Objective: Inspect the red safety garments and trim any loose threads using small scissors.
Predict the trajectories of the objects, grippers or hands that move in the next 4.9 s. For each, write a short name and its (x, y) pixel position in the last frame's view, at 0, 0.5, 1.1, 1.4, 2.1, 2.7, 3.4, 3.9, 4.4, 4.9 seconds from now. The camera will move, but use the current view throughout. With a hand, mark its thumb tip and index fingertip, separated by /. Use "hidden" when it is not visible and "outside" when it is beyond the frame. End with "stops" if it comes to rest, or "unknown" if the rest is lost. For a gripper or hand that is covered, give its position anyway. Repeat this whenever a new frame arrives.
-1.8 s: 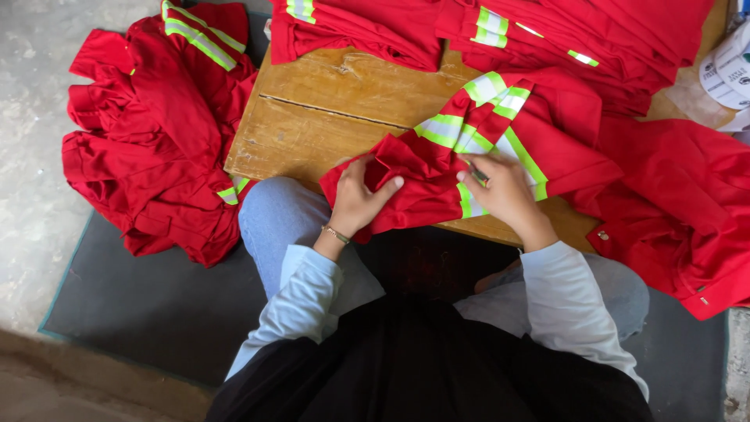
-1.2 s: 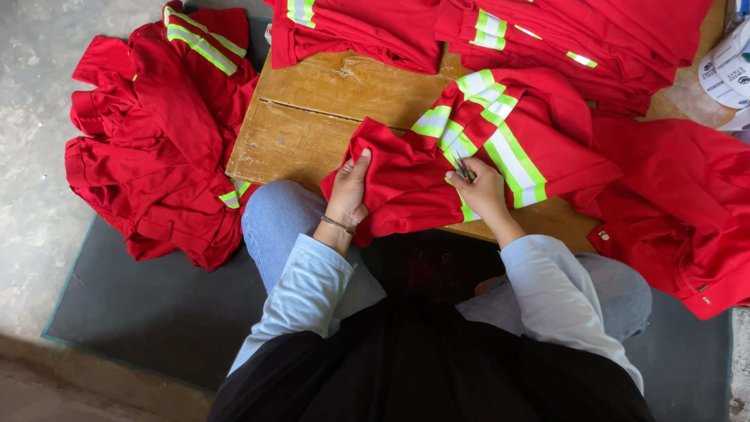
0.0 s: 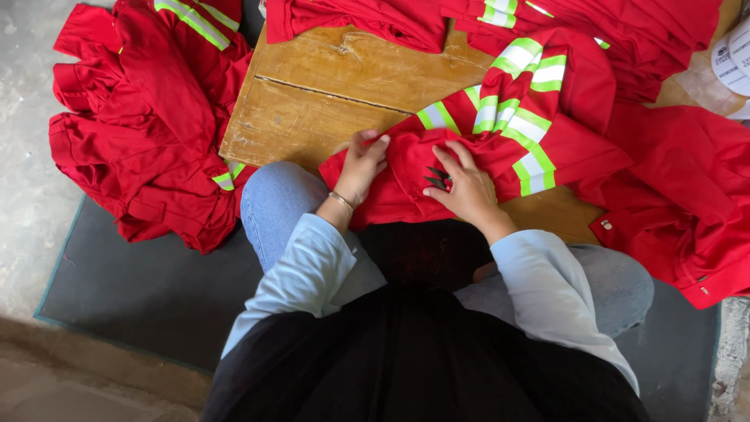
small black thread snips: (439, 179) (441, 184) (450, 187) (448, 195) (424, 189) (434, 211) (436, 211) (445, 205) (433, 195) (462, 174)
left hand: (388, 137)/(378, 134) (391, 159)/(388, 130) (415, 187)/(417, 186) (414, 176)/(411, 173) (409, 172)/(410, 169) (403, 175)/(407, 172) (341, 132)/(347, 131) (359, 140)/(348, 122) (399, 172)/(385, 153) (400, 171)/(383, 148)
right hand: (426, 193)/(433, 149) (426, 202)/(433, 162) (440, 195)/(437, 173) (432, 198)/(430, 183) (423, 197)/(431, 193) (430, 221)/(424, 207) (428, 220)/(422, 204) (436, 220)/(431, 199) (421, 200)/(422, 186) (450, 179)/(453, 167)

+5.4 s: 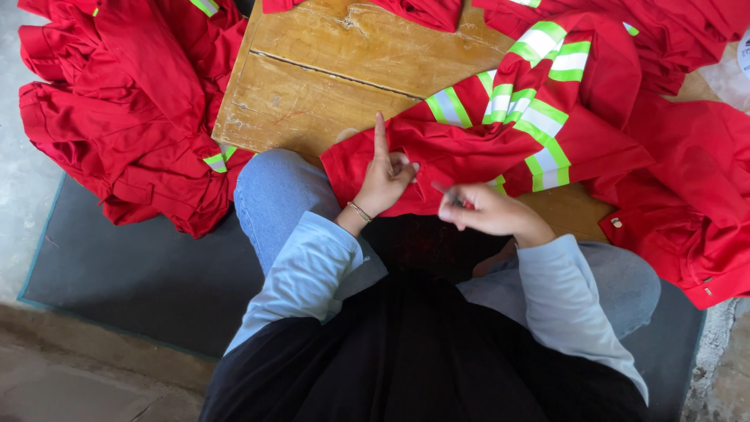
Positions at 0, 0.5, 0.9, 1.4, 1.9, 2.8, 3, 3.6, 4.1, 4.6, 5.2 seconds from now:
small black thread snips: (459, 202) (433, 184) (441, 182) (442, 187) (444, 184) (444, 182) (453, 175) (450, 181) (450, 181) (451, 179) (456, 175)
left hand: (413, 167)/(377, 118) (421, 174)/(413, 142) (431, 181)/(419, 139) (429, 185)/(421, 141) (427, 182)/(423, 145) (425, 174)/(414, 135) (417, 161)/(415, 151) (421, 188)/(429, 152) (420, 188)/(432, 151) (421, 190)/(434, 155) (426, 185)/(432, 149)
right hand: (443, 214)/(444, 212) (434, 199)/(428, 168) (440, 191)/(430, 172) (439, 200)/(444, 182) (440, 195)/(440, 180) (444, 197)/(437, 173) (448, 194)/(440, 170) (442, 197)/(430, 179) (445, 198)/(430, 180) (446, 195)/(431, 177) (448, 193)/(437, 173)

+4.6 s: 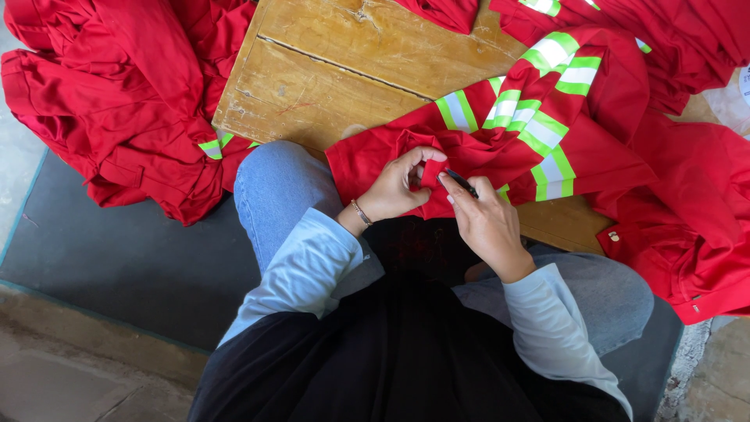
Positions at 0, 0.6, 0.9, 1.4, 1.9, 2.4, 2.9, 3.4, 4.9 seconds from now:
left hand: (428, 191)/(443, 156) (433, 186)/(442, 150) (431, 168)/(414, 158) (439, 181)/(436, 174) (444, 173)/(441, 162) (448, 172)/(445, 161) (448, 173)/(445, 160) (445, 174)/(443, 162) (438, 168)/(441, 163)
right hand: (454, 198)/(441, 179) (456, 196)/(447, 175) (425, 215)/(459, 164) (467, 197)/(476, 168) (452, 200)/(454, 172) (460, 196)/(458, 172) stops

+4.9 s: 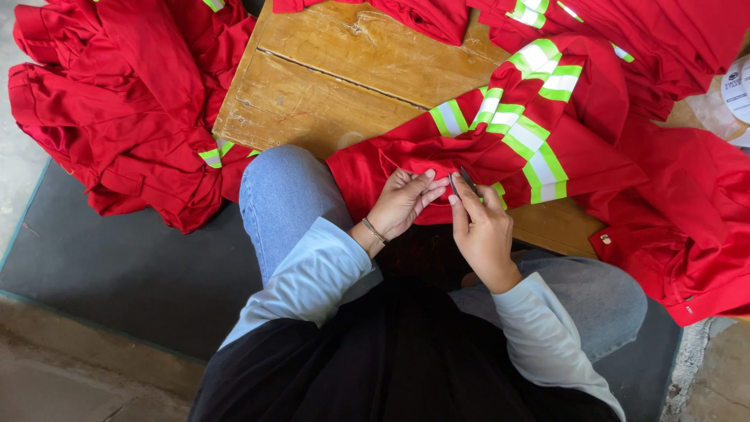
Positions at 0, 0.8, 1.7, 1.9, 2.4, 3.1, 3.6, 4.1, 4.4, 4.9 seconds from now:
small black thread snips: (466, 183) (459, 192) (468, 182) (467, 181) (461, 191) (470, 190) (460, 187) (462, 191) (479, 196) (497, 174)
left hand: (432, 174)/(435, 169) (432, 170)/(438, 170) (432, 173)/(435, 172) (432, 176)/(435, 174) (434, 174)/(436, 174) (433, 174)/(431, 173) (437, 176)/(435, 173) (438, 178)/(436, 173) (438, 181)/(437, 175) (451, 197)/(454, 191)
right hand: (453, 198)/(451, 175) (448, 191)/(450, 165) (453, 196)/(451, 175) (454, 195)/(452, 174) (456, 196)/(455, 170) (460, 197)/(471, 174) (456, 195)/(462, 185) (455, 200)/(463, 187) (458, 198)/(474, 171) (473, 171)/(473, 179)

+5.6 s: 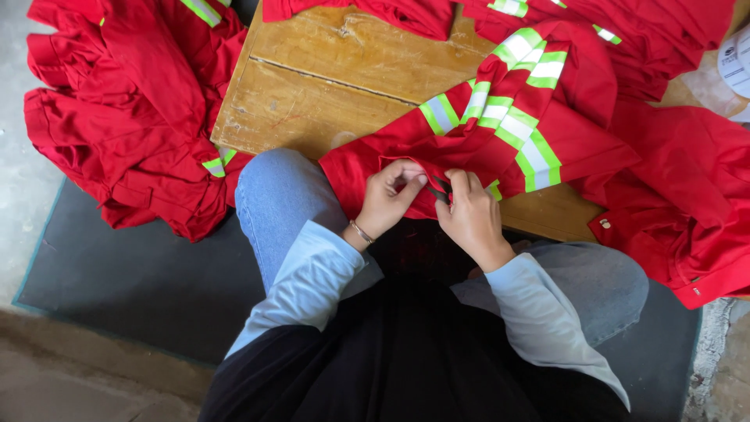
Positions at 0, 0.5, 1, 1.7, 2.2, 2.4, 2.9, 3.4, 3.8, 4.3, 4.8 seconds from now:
small black thread snips: (441, 190) (485, 183) (520, 173) (518, 168) (568, 188) (605, 197) (567, 195) (570, 181) (572, 171) (574, 159) (204, 139)
red trousers with reflective stripes: (568, 138) (578, 139) (568, 142) (494, 140) (505, 131) (504, 122) (494, 118) (472, 112) (440, 118) (421, 104) (438, 108)
red trousers with reflective stripes: hidden hidden hidden hidden hidden hidden hidden hidden (77, 110) (77, 110) (125, 122)
left hand: (425, 178)/(425, 166) (398, 166)/(393, 162) (352, 171)/(357, 164) (264, 87)/(242, 56) (385, 149)/(391, 123) (383, 143)/(387, 121) (380, 139)/(384, 117) (307, 132)/(307, 113) (299, 144)/(287, 111) (123, 172)/(121, 169) (198, 165)/(195, 163)
right hand: (443, 200)/(449, 177) (468, 181)/(465, 189) (496, 165)/(491, 156) (509, 169)/(517, 160) (559, 198)/(580, 182) (590, 198)/(659, 188) (563, 199)/(606, 196) (594, 202)/(626, 179) (560, 199)/(585, 193) (554, 167)/(585, 174) (208, 138)/(183, 124)

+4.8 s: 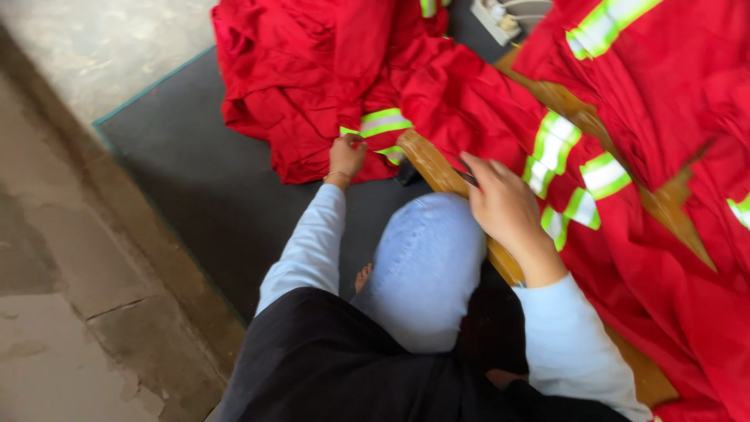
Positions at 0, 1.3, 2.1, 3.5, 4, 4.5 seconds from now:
small black thread snips: (468, 178) (452, 140) (539, 295) outside outside outside
red trousers with reflective stripes: (357, 82) (394, 80) (462, 286) (658, 372) (644, 368) (617, 342)
left hand: (366, 143)/(362, 138) (395, 123)/(399, 120) (402, 177)/(390, 161) (565, 230)/(576, 213) (577, 209)/(588, 173) (601, 194)/(591, 178)
right hand: (471, 180)/(462, 155) (431, 141)/(440, 127) (474, 326)/(471, 282) outside outside (738, 401)/outside

